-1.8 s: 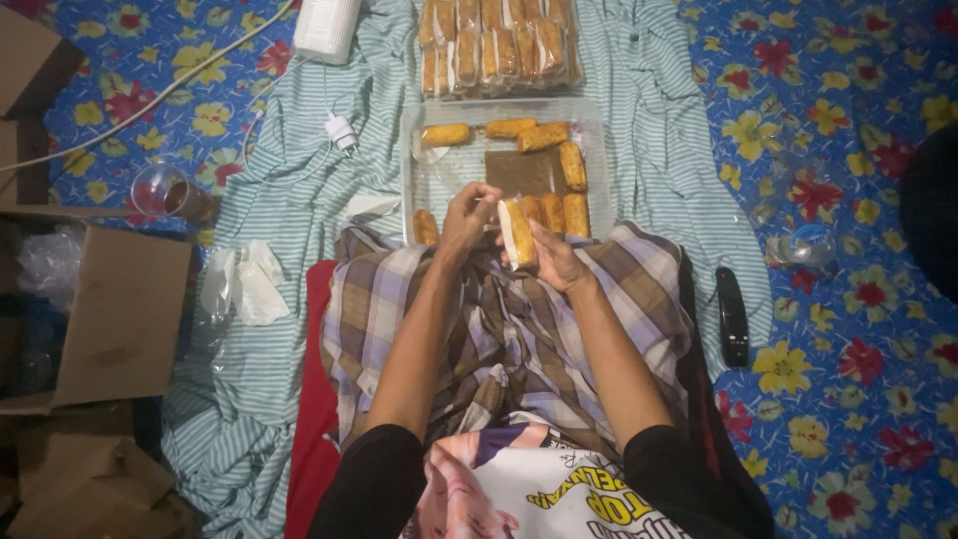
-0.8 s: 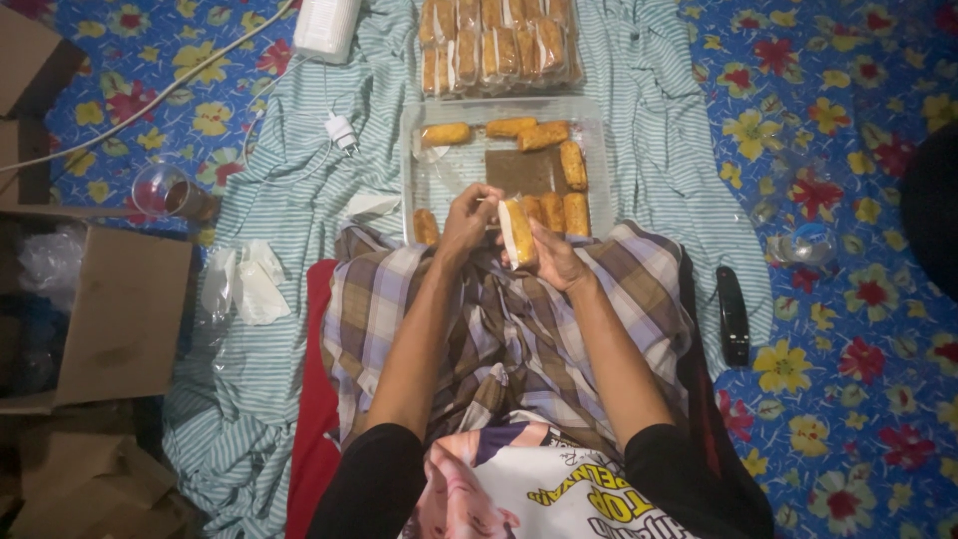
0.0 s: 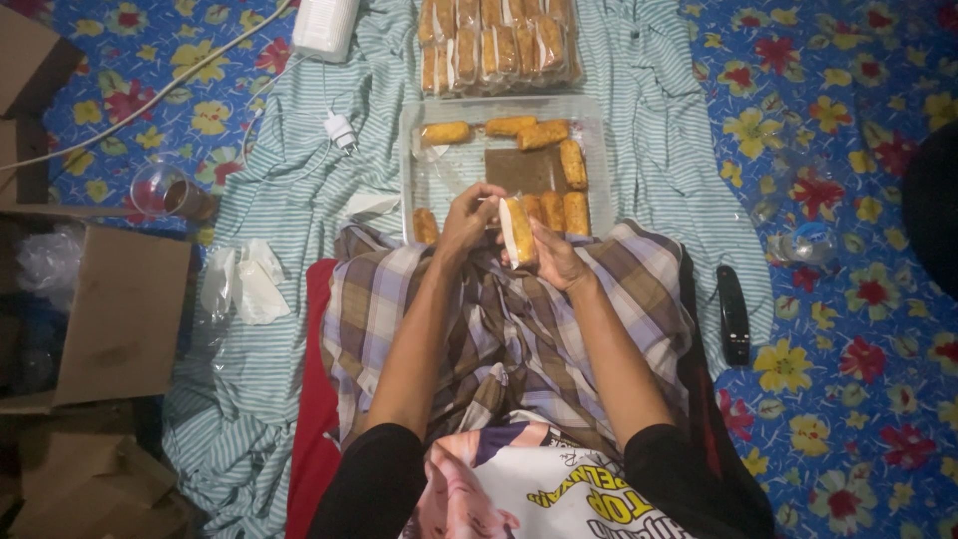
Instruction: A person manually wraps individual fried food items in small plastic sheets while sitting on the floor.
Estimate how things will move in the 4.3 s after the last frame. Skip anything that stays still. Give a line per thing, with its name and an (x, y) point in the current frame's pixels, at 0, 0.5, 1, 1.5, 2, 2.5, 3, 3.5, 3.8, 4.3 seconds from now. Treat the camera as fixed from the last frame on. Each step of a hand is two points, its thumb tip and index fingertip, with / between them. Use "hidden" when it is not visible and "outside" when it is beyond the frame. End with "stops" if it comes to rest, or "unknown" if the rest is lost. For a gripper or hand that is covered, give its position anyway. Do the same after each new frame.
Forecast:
left hand: (495, 200)/(502, 194) (495, 201)/(501, 193) (494, 199)/(500, 192) (495, 199)/(502, 191) (494, 199)/(500, 192) (492, 200)/(500, 192) (490, 214)/(505, 195) stops

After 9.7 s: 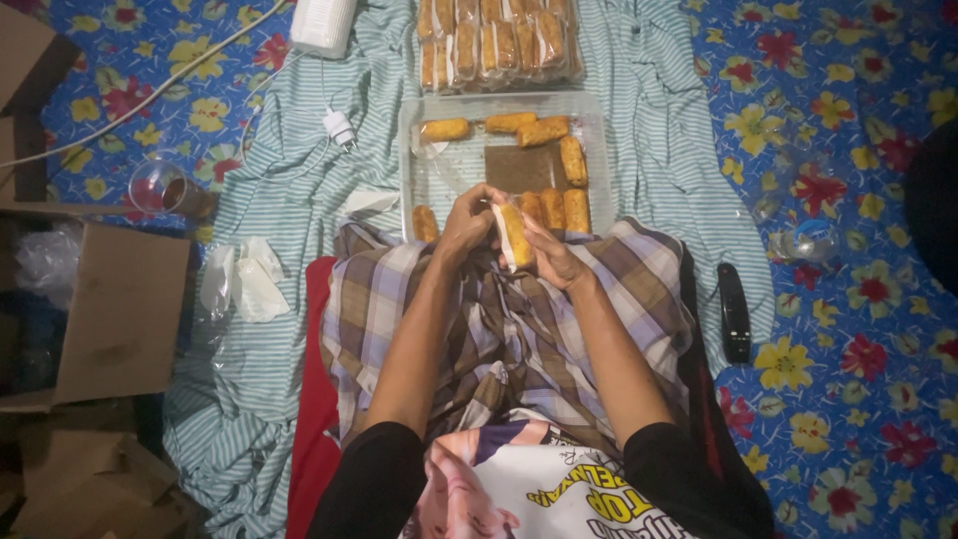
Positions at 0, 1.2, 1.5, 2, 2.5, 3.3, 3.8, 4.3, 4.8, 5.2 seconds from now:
left hand: (489, 219)/(504, 201) (490, 218)/(502, 202) (489, 220)/(506, 202) (488, 222)/(506, 202) (487, 221)/(506, 201) (497, 200)/(507, 190) (494, 199)/(502, 191) (496, 196)/(501, 190) stops
right hand: (522, 226)/(504, 203) (521, 226)/(504, 203) (523, 226)/(505, 204) (524, 226)/(505, 203) (524, 226)/(506, 205) (538, 211)/(506, 216) stops

